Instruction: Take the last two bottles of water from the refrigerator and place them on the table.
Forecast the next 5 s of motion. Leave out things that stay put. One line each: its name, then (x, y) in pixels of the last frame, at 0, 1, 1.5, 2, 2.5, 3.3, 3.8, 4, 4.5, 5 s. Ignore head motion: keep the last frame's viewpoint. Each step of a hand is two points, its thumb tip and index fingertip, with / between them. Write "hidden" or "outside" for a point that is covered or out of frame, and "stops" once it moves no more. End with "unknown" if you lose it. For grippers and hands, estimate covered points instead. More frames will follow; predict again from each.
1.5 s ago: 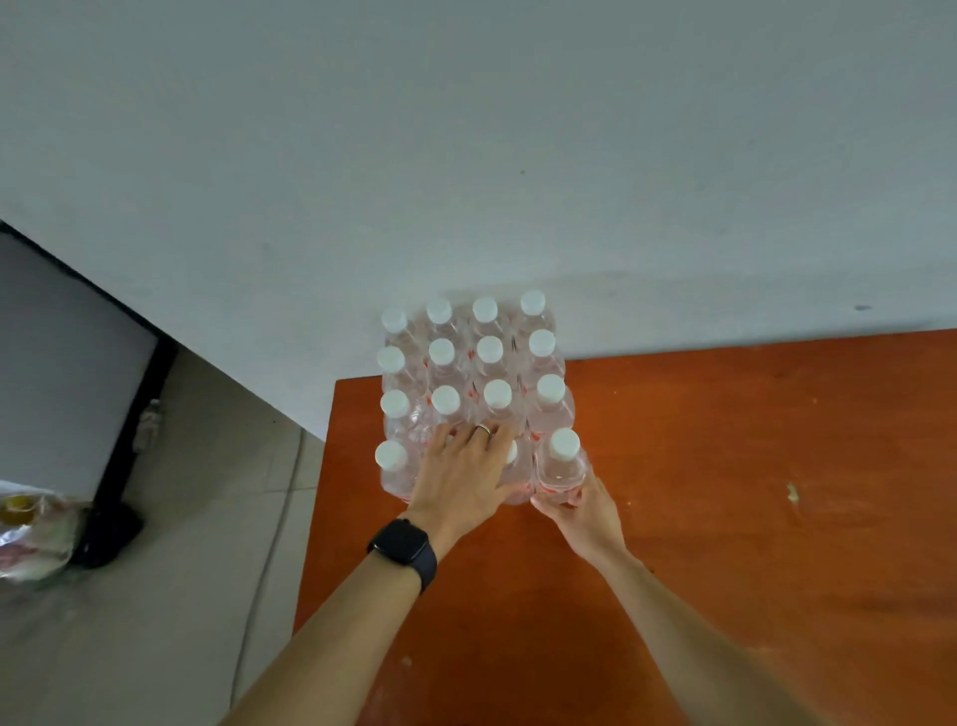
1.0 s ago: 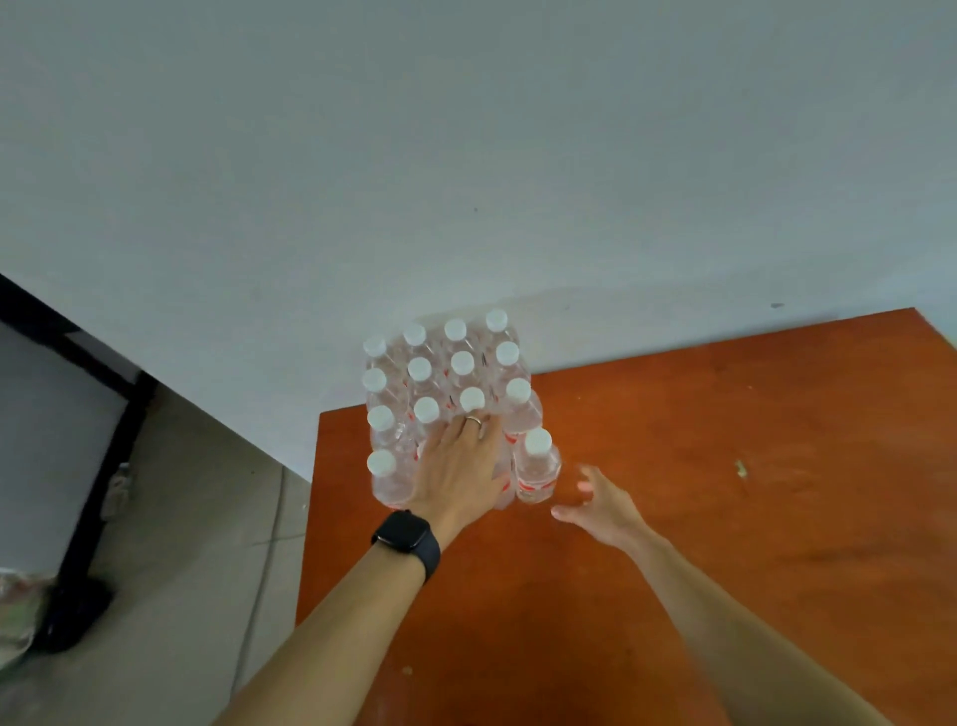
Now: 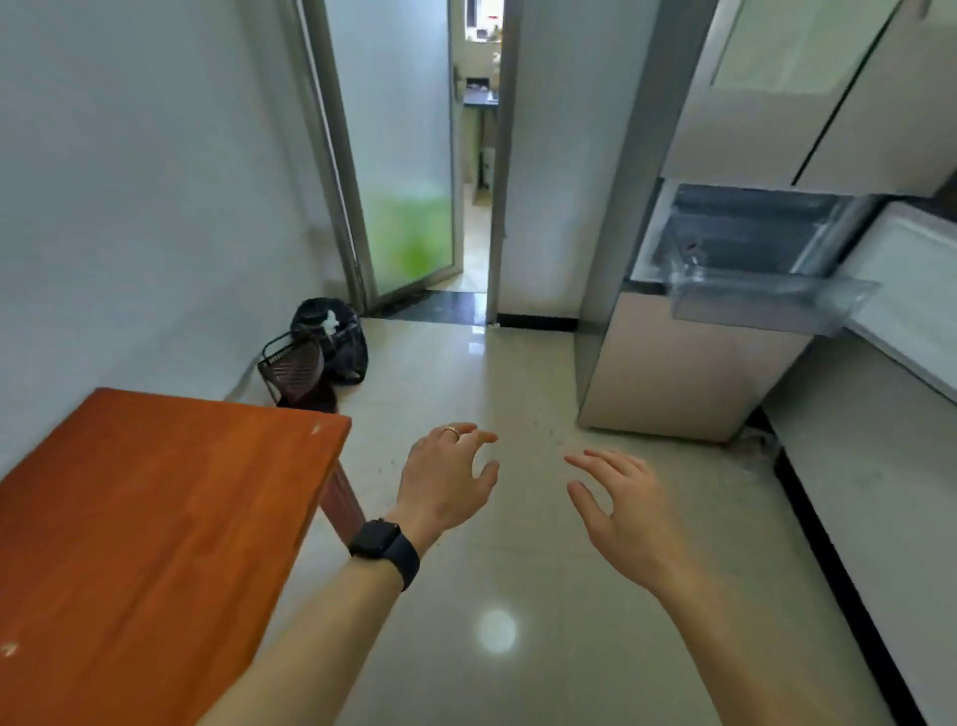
clear water bottle with white cap and red label: hidden (672, 265) (672, 265) (669, 271) (678, 268) (723, 252) (720, 259) (722, 262) (727, 239) (712, 276)
clear water bottle with white cap and red label: hidden (699, 259) (699, 259) (698, 260) (715, 266) (764, 255) (757, 252) (757, 254) (783, 246) (796, 260)
left hand: (497, 458)/(494, 430) (751, 277)/(749, 268) (741, 248)/(724, 248) (695, 277)/(669, 283) (701, 259)/(694, 277) (745, 214)/(726, 219) (740, 248)/(734, 230) (737, 257)/(734, 241) (761, 224)/(742, 208) (767, 261)/(737, 239)
right hand: (573, 481)/(567, 452) (824, 294)/(820, 286) (775, 246)/(770, 243) (709, 271)/(705, 279) (717, 260)/(717, 282) (782, 238)/(784, 232) (751, 245)/(758, 230) (748, 250)/(758, 238) (777, 233)/(796, 227) (805, 249)/(819, 231)

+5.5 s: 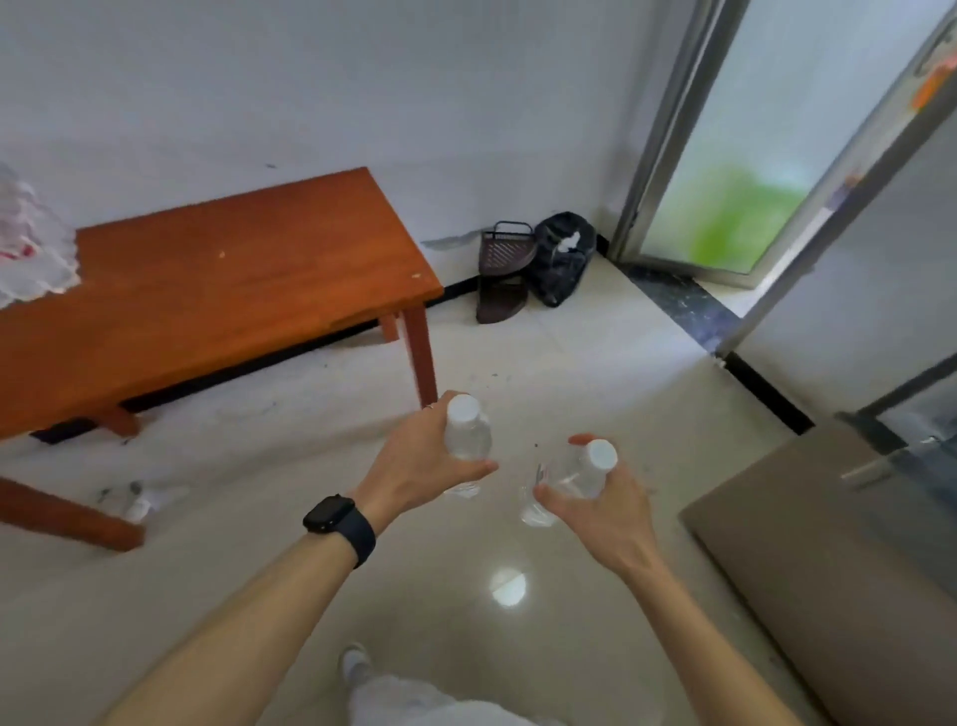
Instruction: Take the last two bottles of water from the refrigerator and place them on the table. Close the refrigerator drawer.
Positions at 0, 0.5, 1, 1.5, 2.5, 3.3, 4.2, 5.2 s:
clear water bottle with white cap and red label: (467, 442) (51, 438) outside outside outside outside outside hidden
clear water bottle with white cap and red label: (567, 481) (153, 426) (11, 367) outside outside outside outside hidden
left hand: (502, 467)/(475, 411) (102, 442)/(73, 406) outside outside outside outside outside (381, 393)/(423, 386)
right hand: (538, 487)/(571, 442) (122, 446)/(168, 393) outside/(36, 349) outside outside outside outside (362, 478)/(403, 461)

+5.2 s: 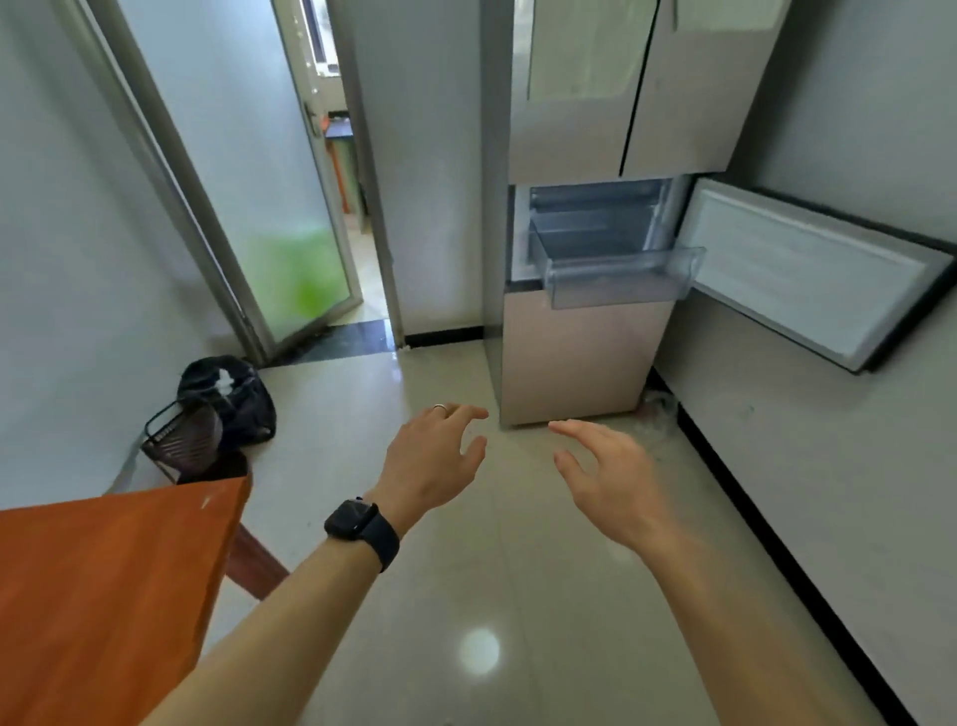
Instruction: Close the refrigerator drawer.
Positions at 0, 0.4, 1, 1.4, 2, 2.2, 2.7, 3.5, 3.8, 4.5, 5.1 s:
clear plastic refrigerator drawer: (610, 262) (610, 262) (610, 262) (609, 263) (620, 244) (623, 237) (622, 213) (622, 193) (611, 187) stops
refrigerator compartment door with white lining: (808, 277) (808, 277) (808, 277) (808, 277) (808, 277) (808, 277) (808, 277) (808, 277) (808, 277) (801, 279) (797, 306)
left hand: (481, 434)/(484, 407) (575, 312)/(584, 301) (620, 234)/(627, 226) (620, 192)/(641, 174) (625, 161)/(647, 141) (625, 161)/(646, 140) (623, 161)/(645, 140) (620, 162)/(644, 142) (624, 162)/(644, 141) (679, 158)/(694, 124) (672, 155)/(677, 132)
right hand: (557, 452)/(549, 425) (633, 337)/(627, 324) (663, 268)/(660, 262) (651, 248)/(670, 251) (640, 245)/(667, 246) (640, 244)/(664, 246) (613, 226)/(646, 231) (593, 210)/(620, 213) (609, 222)/(623, 216) (765, 176)/(769, 177) (761, 207)/(793, 215)

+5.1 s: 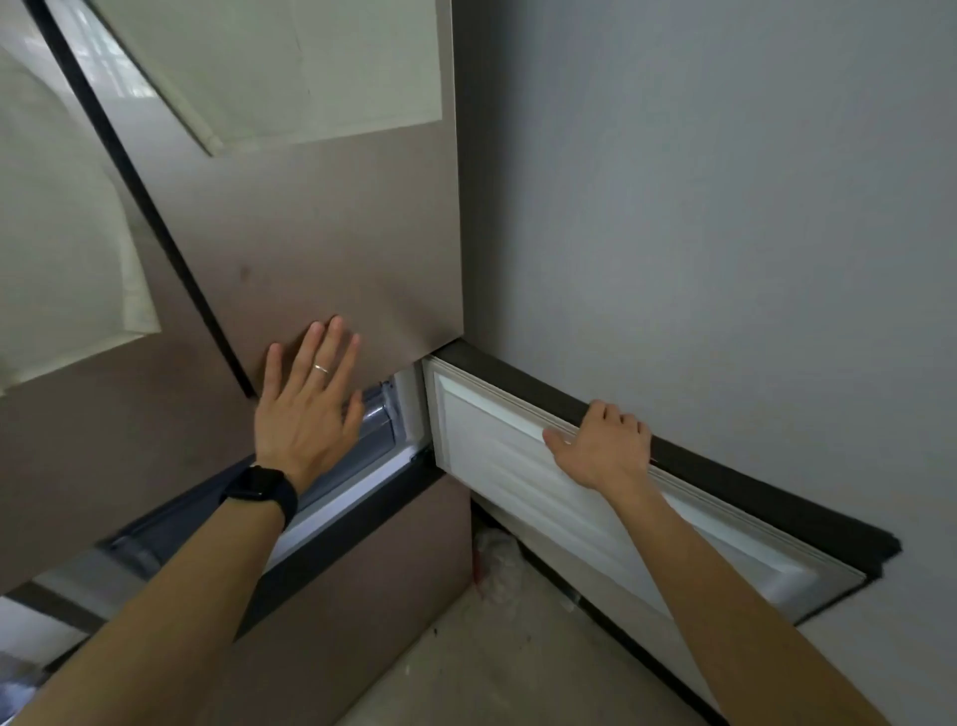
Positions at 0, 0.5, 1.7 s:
refrigerator compartment door with white lining: (636, 501) (575, 545) (399, 470)
left hand: (357, 390)/(346, 334) (200, 509)/(195, 445) outside
right hand: (551, 427)/(596, 413) (511, 644)/(577, 576) (96, 652)/(142, 566)

